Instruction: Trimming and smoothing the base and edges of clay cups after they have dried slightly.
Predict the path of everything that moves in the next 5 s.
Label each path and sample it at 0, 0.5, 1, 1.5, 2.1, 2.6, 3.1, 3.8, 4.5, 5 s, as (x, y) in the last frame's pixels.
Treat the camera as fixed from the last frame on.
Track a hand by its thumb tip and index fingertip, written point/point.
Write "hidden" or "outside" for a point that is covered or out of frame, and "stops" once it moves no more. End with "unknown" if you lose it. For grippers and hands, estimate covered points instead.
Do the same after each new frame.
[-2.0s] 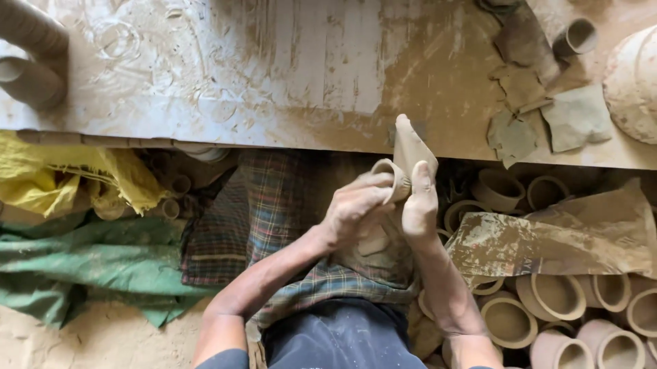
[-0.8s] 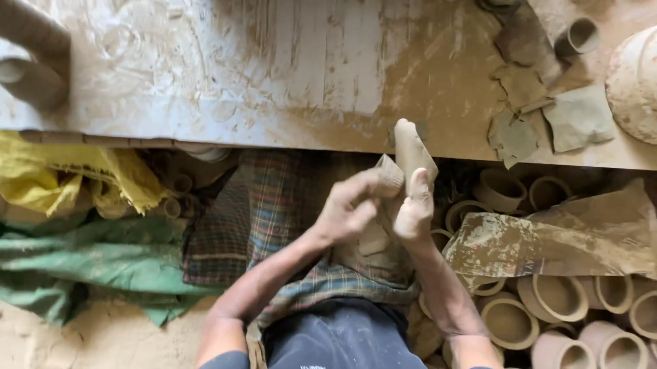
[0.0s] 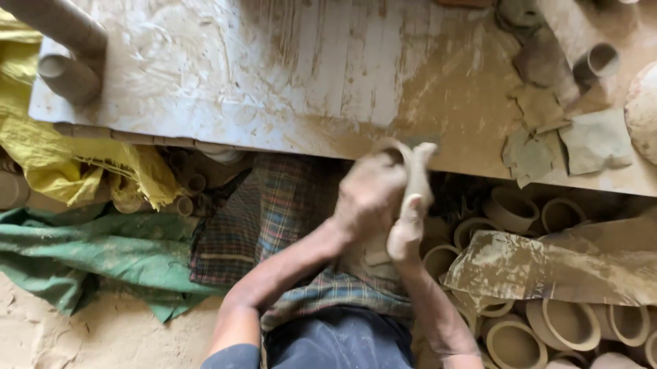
small ribbed clay cup: (394, 159) (404, 195) (402, 182) (397, 158) (382, 169) (397, 176) (399, 189) (402, 178) (397, 168) (380, 185)
beige sanding pad: (419, 182) (420, 163) (418, 160) (420, 156) (428, 168) (423, 176) (422, 161) (429, 168) (417, 166) (429, 175)
left hand: (398, 185)/(402, 175) (390, 219)/(406, 208) (391, 198)/(397, 183) (405, 187)/(415, 179) (371, 179)/(383, 175) (392, 206)/(396, 194) (390, 214)/(398, 202) (399, 205)/(404, 190) (400, 217)/(408, 208) (358, 169)/(375, 172)
right hand: (423, 185)/(420, 144) (447, 170)/(422, 149) (445, 177)/(413, 158) (441, 171)/(409, 150) (446, 186)/(428, 162) (396, 208)/(423, 158) (441, 173)/(417, 146) (426, 208)/(427, 155) (438, 168)/(407, 145) (458, 174)/(438, 147)

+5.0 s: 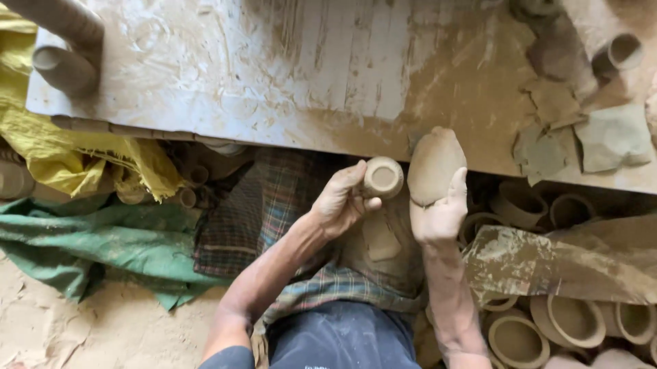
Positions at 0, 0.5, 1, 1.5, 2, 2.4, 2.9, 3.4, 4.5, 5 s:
small ribbed clay cup: (383, 177) (388, 163) (389, 158) (381, 159) (367, 170) (377, 173) (378, 165) (379, 176) (389, 202) (368, 187)
beige sanding pad: (435, 167) (413, 167) (411, 189) (404, 172) (418, 172) (418, 177) (422, 175) (439, 198) (429, 207) (423, 207)
left hand: (361, 161)/(379, 163) (383, 183)/(393, 170) (380, 170)/(392, 155) (386, 183)/(392, 166) (351, 166)/(355, 161) (385, 195)/(371, 147) (369, 167)/(371, 141) (366, 158)/(381, 154) (390, 200)/(397, 186) (377, 198)/(374, 171)
right hand: (466, 166)/(446, 137) (435, 173)/(404, 151) (401, 209)/(421, 160) (402, 189)/(410, 141) (453, 170)/(429, 145) (446, 176)/(422, 156) (458, 183)/(423, 159) (461, 183)/(448, 170) (457, 196)/(444, 188) (449, 177)/(445, 184)

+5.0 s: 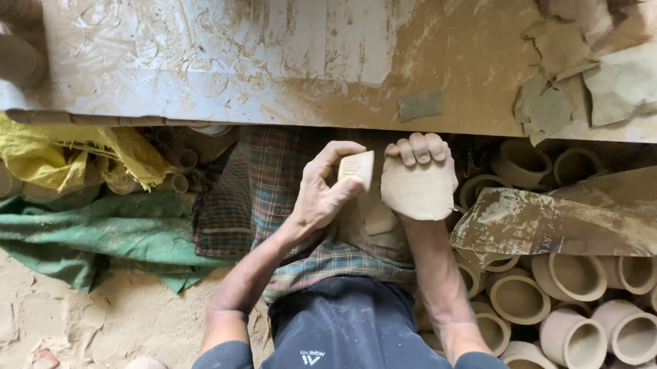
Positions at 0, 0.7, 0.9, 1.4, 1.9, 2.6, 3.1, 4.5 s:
beige sanding pad: (418, 188) (416, 202) (416, 200) (416, 195) (423, 196) (414, 198) (408, 199) (404, 201)
left hand: (367, 181)/(363, 151) (409, 187)/(404, 172) (396, 183)/(400, 186) (391, 209)/(389, 178) (408, 205)/(401, 177) (406, 181)/(406, 178) (388, 189)/(399, 168) (410, 178)/(416, 154)
right hand: (444, 153)/(441, 162) (433, 155)/(411, 167) (386, 202)/(385, 194) (422, 140)/(403, 154) (406, 141)/(395, 159) (388, 212)/(386, 194) (358, 206)/(354, 186) (373, 172)/(390, 150)

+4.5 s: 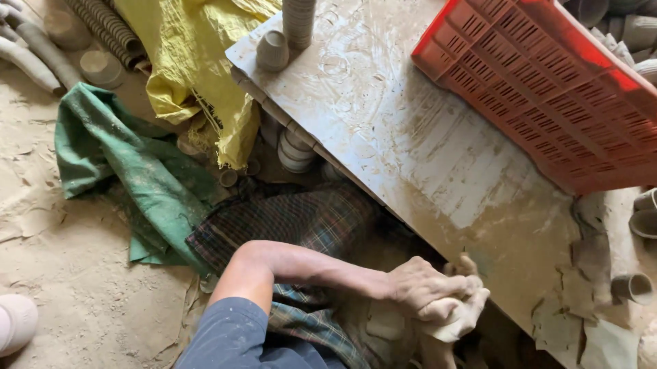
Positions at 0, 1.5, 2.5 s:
left hand: (452, 309)/(460, 296) (455, 300)/(452, 290) (426, 267)/(433, 290)
right hand: (444, 286)/(457, 280) (464, 289)/(460, 293) (490, 295)/(485, 296)

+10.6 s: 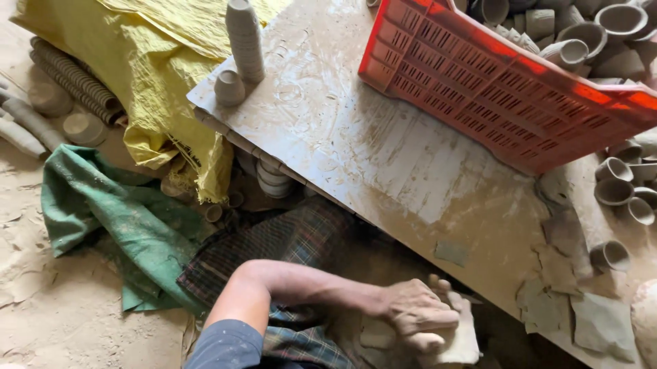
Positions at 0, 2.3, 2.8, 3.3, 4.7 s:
beige sanding pad: (458, 340) hidden hidden (454, 334) (449, 317)
left hand: (436, 353)/(445, 332) (454, 319)/(454, 314) (441, 327)/(455, 312) (435, 338)/(446, 314) (443, 274)/(447, 275)

